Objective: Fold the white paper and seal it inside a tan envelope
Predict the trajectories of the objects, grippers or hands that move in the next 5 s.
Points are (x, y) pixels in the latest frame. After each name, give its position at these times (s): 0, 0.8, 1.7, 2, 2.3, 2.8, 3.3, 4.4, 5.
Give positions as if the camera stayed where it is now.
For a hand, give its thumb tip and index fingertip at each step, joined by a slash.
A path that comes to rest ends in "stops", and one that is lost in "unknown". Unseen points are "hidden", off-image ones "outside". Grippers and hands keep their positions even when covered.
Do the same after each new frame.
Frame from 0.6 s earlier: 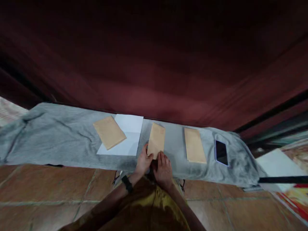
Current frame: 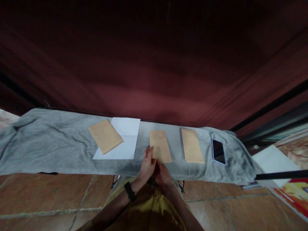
tan envelope: (160, 146) (157, 145) (156, 147) (156, 147) (156, 146) (156, 146) (157, 146) (190, 144) (191, 145)
white paper sheet: (121, 138) (121, 138) (121, 138) (121, 138) (121, 138) (121, 138) (121, 138) (121, 137) (131, 144)
left hand: (153, 159)/(154, 149) (148, 160)/(152, 150) (165, 140)/(167, 134) (163, 149)/(167, 142) (163, 155)/(166, 147) (158, 176)/(163, 164) (150, 162)/(152, 154) (132, 157)/(131, 151) (143, 163)/(148, 155)
right hand: (157, 160)/(150, 161) (158, 166)/(156, 158) (158, 169)/(157, 158) (162, 168)/(157, 161) (164, 167)/(159, 164) (166, 159)/(165, 153) (166, 160)/(165, 160) (185, 159)/(182, 153) (174, 153)/(173, 145)

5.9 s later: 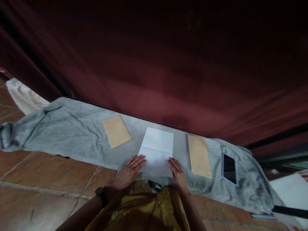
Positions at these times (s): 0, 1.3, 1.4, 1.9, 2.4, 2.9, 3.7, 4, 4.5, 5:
left hand: (137, 170)/(146, 163) (150, 157)/(149, 147) (148, 157)/(146, 147) (159, 143)/(162, 136) (155, 136)/(155, 129) (151, 136)/(150, 129) (145, 166)/(146, 154) (139, 173)/(147, 167) (144, 161)/(146, 163) (146, 147)/(143, 138)
right hand: (174, 171)/(167, 161) (165, 161)/(170, 152) (168, 162)/(172, 153) (161, 142)/(161, 136) (165, 137)/(168, 132) (170, 143)/(173, 137) (172, 165)/(174, 156) (178, 169)/(173, 159) (175, 167)/(172, 161) (175, 157)/(173, 154)

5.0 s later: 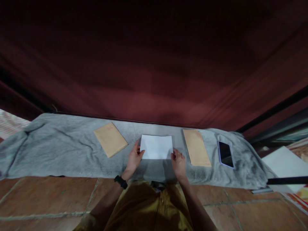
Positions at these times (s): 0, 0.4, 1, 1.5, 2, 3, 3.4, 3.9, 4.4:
white paper sheet: (156, 147) (157, 148) (156, 147) (156, 148) (157, 147) (157, 148) (157, 148) (156, 148) (160, 137)
left hand: (144, 150)/(139, 141) (144, 151)/(146, 144) (153, 152)/(156, 144) (148, 147)/(145, 139) (157, 145)/(157, 138) (152, 145)/(151, 138) (145, 149)/(142, 140) (156, 161)/(157, 152) (157, 148)/(156, 140)
right hand: (174, 154)/(172, 152) (173, 155)/(173, 150) (156, 148)/(156, 142) (166, 147)/(168, 140) (166, 147)/(169, 140) (163, 147)/(164, 140) (168, 150)/(171, 142) (171, 150)/(172, 148) (167, 138)/(162, 137)

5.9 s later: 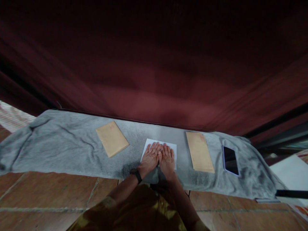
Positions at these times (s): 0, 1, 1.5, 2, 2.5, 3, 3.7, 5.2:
left hand: (157, 154)/(161, 146) (166, 156)/(167, 147) (155, 150)/(155, 141) (153, 150)/(154, 142) (153, 149)/(151, 141) (148, 152)/(146, 145) (146, 165)/(142, 163) (150, 171)/(159, 166)
right hand: (161, 154)/(161, 147) (171, 155)/(174, 147) (171, 155)/(175, 147) (155, 153)/(157, 145) (166, 156)/(169, 147) (173, 159)/(175, 151) (161, 171)/(156, 161) (175, 170)/(166, 161)

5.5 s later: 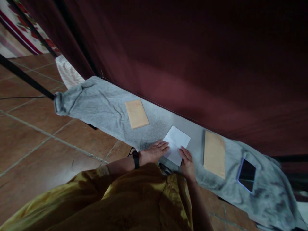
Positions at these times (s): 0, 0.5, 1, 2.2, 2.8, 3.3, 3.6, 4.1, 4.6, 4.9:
white paper sheet: (175, 145) (173, 146) (173, 144) (175, 144) (175, 144) (179, 139) (180, 137) (174, 140) (171, 139) (171, 139)
left hand: (161, 155)/(170, 150) (172, 169)/(179, 156) (175, 158)/(179, 151) (185, 143)/(187, 136) (169, 137)/(171, 131) (152, 127)/(154, 123) (167, 135)/(167, 131) (163, 136)/(166, 127) (169, 144)/(174, 136) (168, 140)/(171, 132)
right hand: (185, 159)/(179, 150) (182, 162)/(178, 151) (182, 164)/(177, 153) (180, 165)/(176, 155) (181, 165)/(177, 155) (187, 152)/(184, 148) (189, 150)/(188, 152) (187, 153)/(189, 146) (172, 136)/(170, 131) (173, 137)/(173, 131)

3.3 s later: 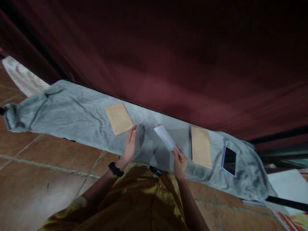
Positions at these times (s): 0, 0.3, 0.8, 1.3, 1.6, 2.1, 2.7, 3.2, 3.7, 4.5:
white paper sheet: (166, 139) (166, 138) (161, 141) stops
left hand: (136, 132)/(138, 127) (152, 137)/(153, 133) (150, 138)/(152, 129) (157, 146)/(162, 137) (156, 142)/(158, 134) (158, 142)/(158, 133) (158, 144)/(159, 135) (157, 145)/(158, 135) (155, 142)/(155, 133) (151, 140)/(150, 130)
right hand: (174, 151)/(172, 148) (176, 149)/(176, 151) (174, 152)/(176, 145) (159, 137)/(157, 132) (160, 138)/(160, 132) (166, 142)/(168, 135) (166, 142)/(168, 135) (159, 140)/(160, 134) (164, 143)/(167, 135) (173, 145)/(173, 145)

